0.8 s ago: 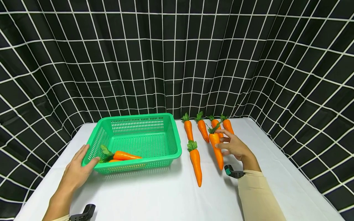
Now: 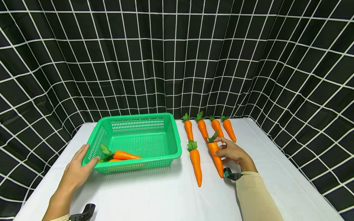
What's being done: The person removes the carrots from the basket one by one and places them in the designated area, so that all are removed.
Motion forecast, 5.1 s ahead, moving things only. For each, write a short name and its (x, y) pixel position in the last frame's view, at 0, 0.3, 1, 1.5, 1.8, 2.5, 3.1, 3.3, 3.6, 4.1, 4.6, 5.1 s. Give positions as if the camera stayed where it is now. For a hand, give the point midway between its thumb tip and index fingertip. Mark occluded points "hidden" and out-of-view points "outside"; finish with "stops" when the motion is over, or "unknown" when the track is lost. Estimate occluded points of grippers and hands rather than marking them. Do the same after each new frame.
orange toy carrot with green leaves: (216, 156) (216, 158) (218, 159) (217, 158) (217, 158) (207, 154) stops
right hand: (217, 148) (217, 150) (217, 150) (217, 150) (217, 150) (223, 144) (221, 139) (219, 138) (212, 133) (194, 126) (177, 123) (157, 121)

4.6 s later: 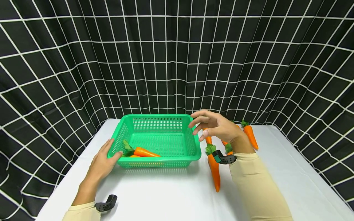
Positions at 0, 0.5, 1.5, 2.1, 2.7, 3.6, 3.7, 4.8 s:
orange toy carrot with long spreading leaves: (144, 153) (144, 153) (144, 153) (144, 153) (144, 153) (146, 151) (146, 150) (151, 135)
right hand: (200, 126) (181, 122) (152, 130) (148, 136) (143, 150) (145, 150) (145, 149) (150, 131)

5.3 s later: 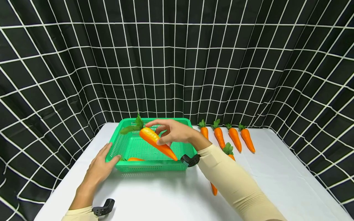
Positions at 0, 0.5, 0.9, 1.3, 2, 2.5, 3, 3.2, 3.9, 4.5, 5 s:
orange toy carrot with long spreading leaves: (155, 141) (167, 145) (175, 147) (188, 148) (214, 147) (228, 147) (240, 149) (242, 150) (251, 157) (255, 161) (253, 166)
right hand: (155, 135) (167, 138) (176, 139) (190, 140) (217, 137) (232, 138) (244, 140) (247, 142) (254, 149) (257, 154) (256, 158)

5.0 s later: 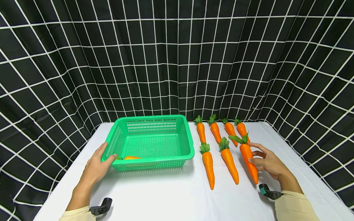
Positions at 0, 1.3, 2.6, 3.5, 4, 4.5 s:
right hand: (251, 151) (249, 157) (252, 153) (269, 135) (266, 114) (245, 103)

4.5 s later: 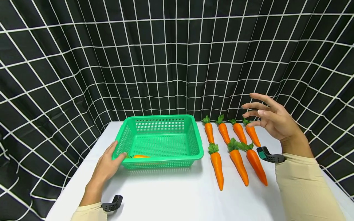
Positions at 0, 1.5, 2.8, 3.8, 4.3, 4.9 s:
yellow-orange toy carrot with light green leaves: (142, 157) (142, 157) (142, 157) (143, 157) (145, 155) (146, 150)
right hand: (257, 103) (184, 106) (147, 143) (145, 159) (146, 155) (146, 149)

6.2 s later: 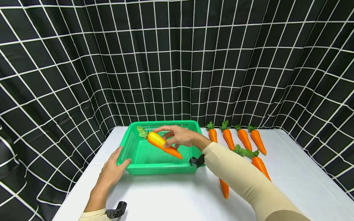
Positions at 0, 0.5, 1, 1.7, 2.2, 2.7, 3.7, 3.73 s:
yellow-orange toy carrot with light green leaves: (161, 143) (168, 142) (173, 152) (187, 154) (198, 154) (215, 154) (252, 142) (252, 141)
right hand: (162, 139) (169, 138) (175, 147) (191, 149) (203, 149) (220, 147) (258, 136) (259, 136)

